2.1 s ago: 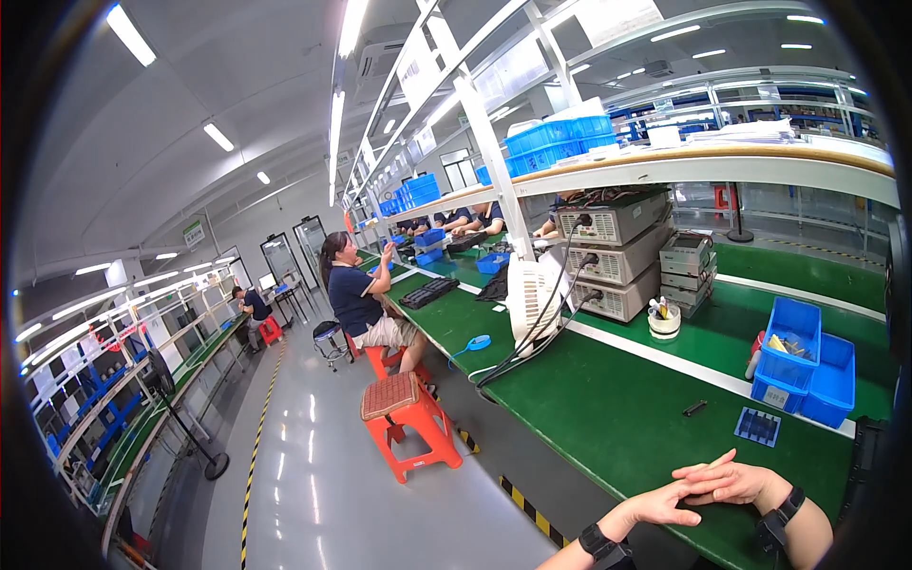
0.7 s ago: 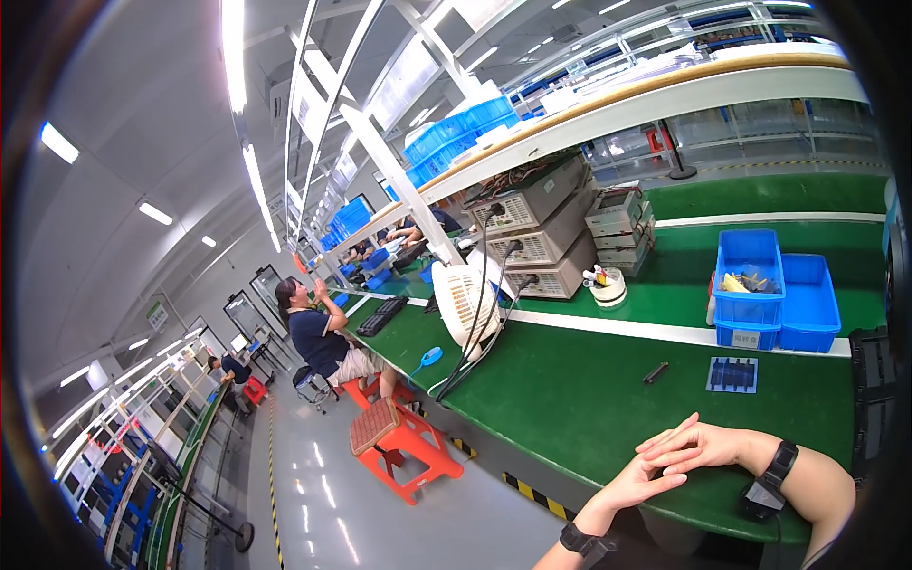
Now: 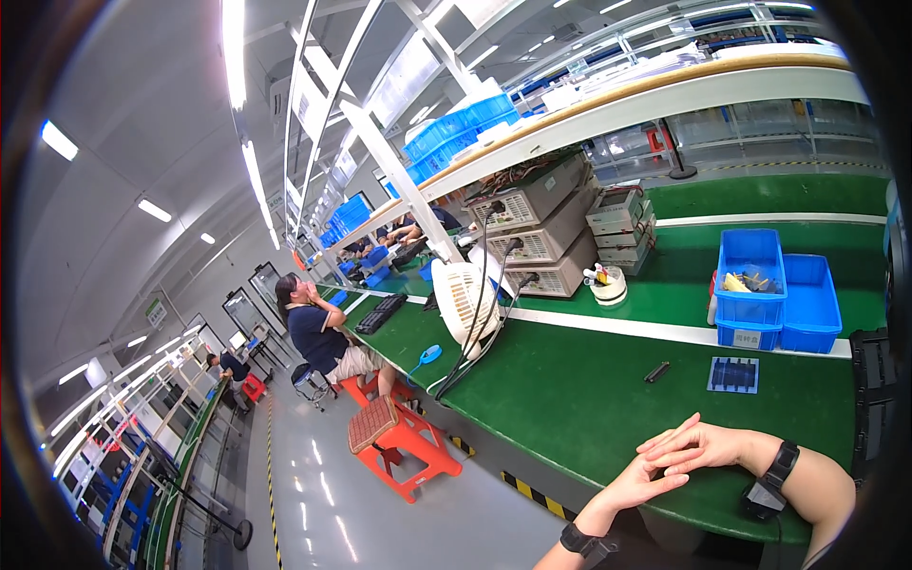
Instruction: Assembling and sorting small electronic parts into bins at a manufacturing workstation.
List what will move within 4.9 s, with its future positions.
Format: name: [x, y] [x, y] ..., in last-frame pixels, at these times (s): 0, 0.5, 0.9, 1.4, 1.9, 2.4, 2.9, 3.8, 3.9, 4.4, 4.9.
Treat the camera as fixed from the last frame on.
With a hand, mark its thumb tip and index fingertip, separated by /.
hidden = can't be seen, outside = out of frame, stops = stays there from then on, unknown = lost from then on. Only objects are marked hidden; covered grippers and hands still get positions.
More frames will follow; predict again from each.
right hand: [670, 476]/[646, 461] [670, 475]/[647, 460] [670, 475]/[646, 460] [671, 477]/[649, 460] [673, 474]/[652, 460] [673, 475]/[653, 460] [673, 475]/[653, 458] [710, 439]/[695, 412] [751, 430]/[738, 406] unknown

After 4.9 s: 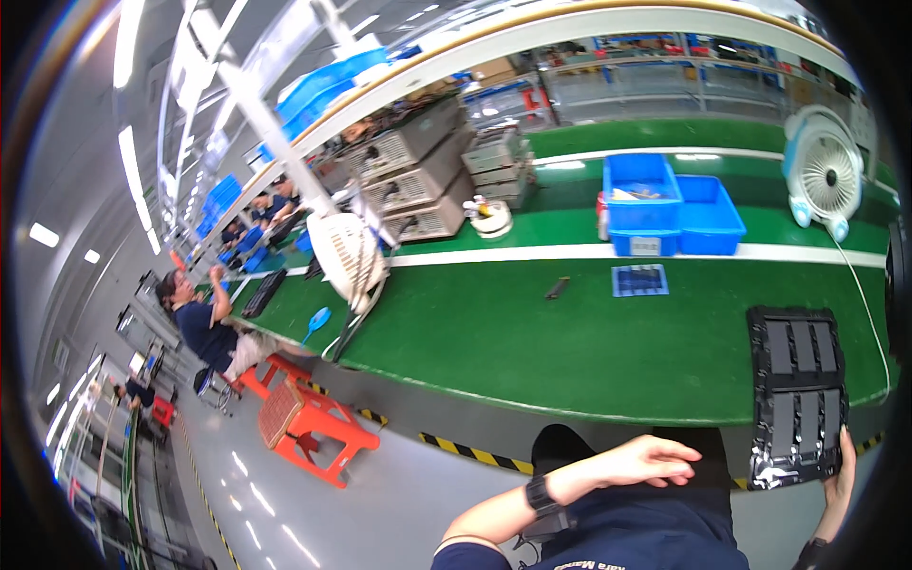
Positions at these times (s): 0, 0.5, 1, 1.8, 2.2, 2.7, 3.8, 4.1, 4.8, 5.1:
black plastic compartment tray: [797, 395] [776, 390] [595, 363] [275, 381] [271, 346] [286, 334] [288, 310] [274, 296] hidden hidden
left hand: [683, 466]/[696, 456] [744, 415]/[740, 383] [568, 417]/[573, 367] [265, 414]/[266, 408] [267, 365]/[266, 364] [280, 346]/[279, 343] [301, 324]/[299, 326] [273, 316]/[274, 311] [623, 292]/[611, 268] [618, 298]/[614, 269]

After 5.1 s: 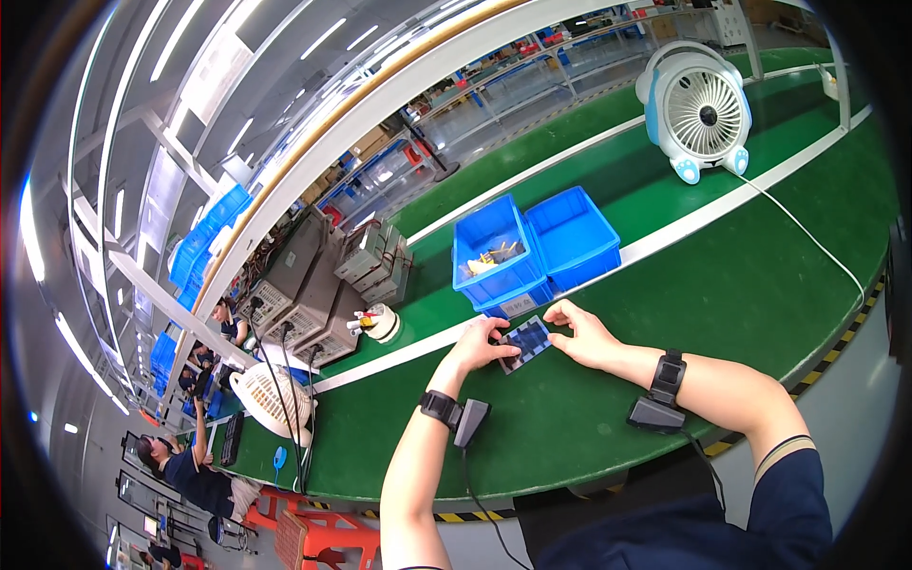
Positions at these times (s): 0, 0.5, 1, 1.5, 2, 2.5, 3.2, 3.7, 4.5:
small sheet of black adhesive strips: [523, 343] [527, 347] [534, 349] [537, 350] [535, 354] [536, 352] [539, 353] stops
small narrow black part: hidden hidden hidden hidden [463, 359] [433, 361] [390, 363] [384, 374] [377, 382]
left hand: [516, 354]/[505, 326] [525, 360]/[508, 328] [526, 361]/[524, 329] [513, 349]/[506, 324] [461, 371]/[454, 361] [456, 361]/[449, 352] [375, 351]/[390, 354] [373, 359]/[388, 370] [365, 368]/[373, 376]
right hand: [549, 338]/[549, 318] [550, 334]/[548, 308] [552, 331]/[544, 292] [551, 345]/[538, 325] [554, 348]/[537, 335] [556, 348]/[537, 334] [556, 349]/[542, 337] [559, 349]/[550, 333] [560, 350]/[550, 339]

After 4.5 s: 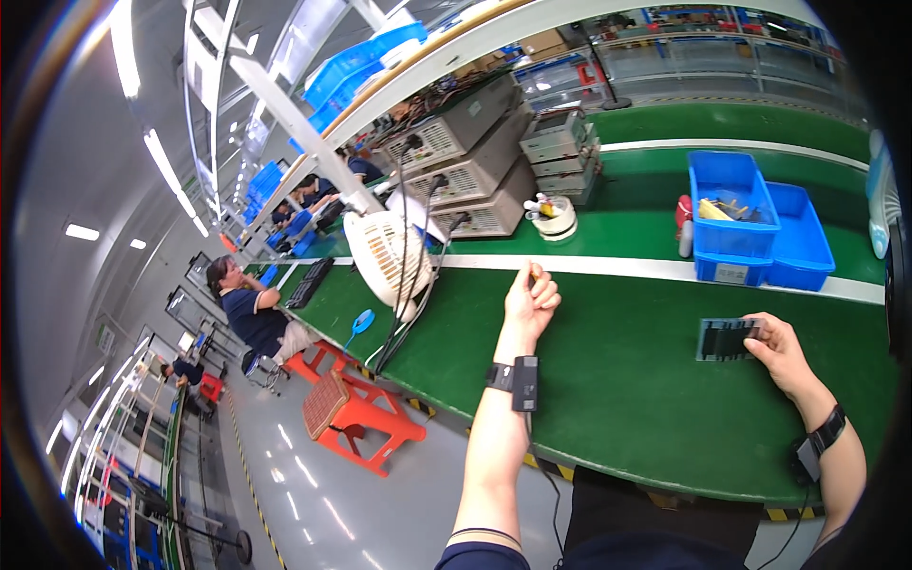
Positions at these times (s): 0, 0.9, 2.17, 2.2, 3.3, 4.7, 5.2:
small sheet of black adhesive strips: [728, 339] [731, 325] [707, 363] [705, 362] [679, 312] [645, 399] [644, 407]
left hand: [525, 260]/[534, 273] [533, 262]/[538, 291] [583, 285]/[572, 303] [580, 284]/[571, 303] [633, 305]/[639, 309] [605, 267]/[599, 299] [648, 283]/[628, 293]
right hand: [747, 344]/[742, 325] [749, 332]/[744, 312] [725, 362]/[714, 330] [723, 364]/[712, 333] [694, 318]/[701, 282] [656, 396]/[643, 374] [655, 408]/[641, 390]

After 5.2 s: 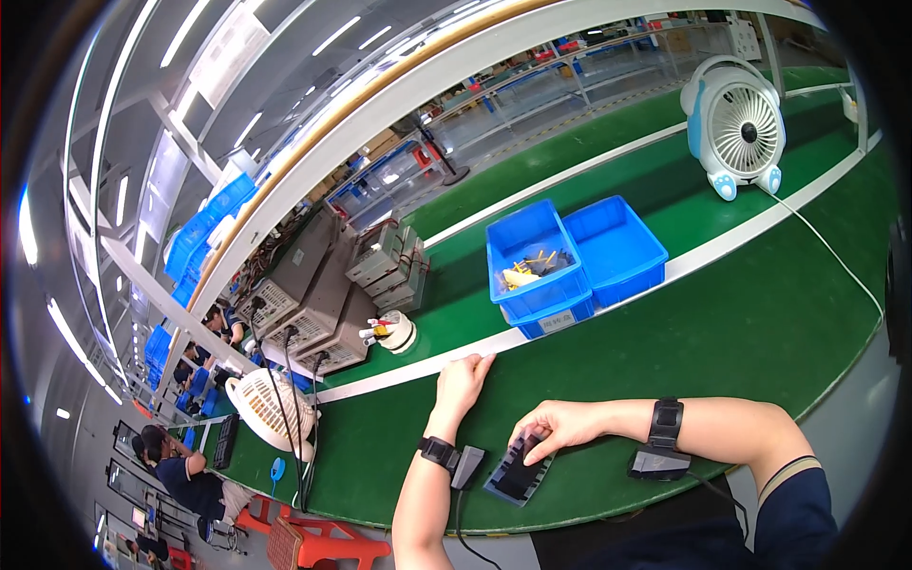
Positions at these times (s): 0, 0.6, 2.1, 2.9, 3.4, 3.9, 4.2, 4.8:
small sheet of black adhesive strips: [520, 467] [519, 456] [544, 373] [513, 357] [505, 391] [361, 417] [245, 499] [265, 495]
left hand: [492, 358]/[479, 372] [432, 346]/[440, 364] [521, 379]/[520, 385] [496, 374]/[487, 382] [495, 405]/[486, 423] [349, 415]/[345, 431] [240, 507]/[245, 500] [263, 500]/[268, 504]
right hand: [529, 465]/[511, 455] [530, 451]/[514, 440] [548, 373]/[547, 353] [552, 366]/[540, 325] [515, 396]/[510, 368] [524, 406]/[522, 391] [567, 536]/[519, 507] [568, 523]/[518, 498]

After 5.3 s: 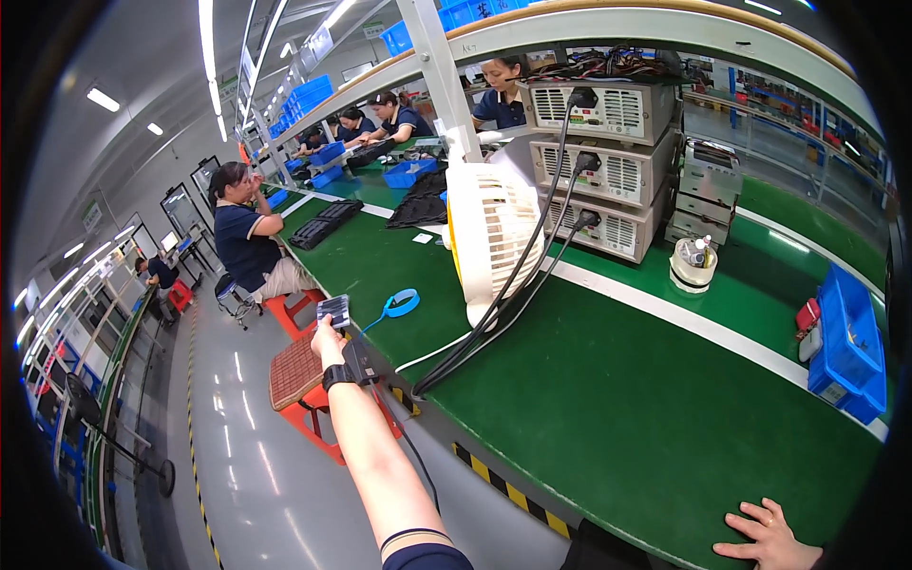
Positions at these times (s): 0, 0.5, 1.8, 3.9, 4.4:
small sheet of black adhesive strips: [333, 312] [339, 309] [335, 293] [303, 283] [293, 287]
left hand: [328, 310]/[327, 320] [332, 312]/[330, 319] [320, 301]/[321, 321] [296, 281]/[296, 295] [283, 282]/[289, 299]

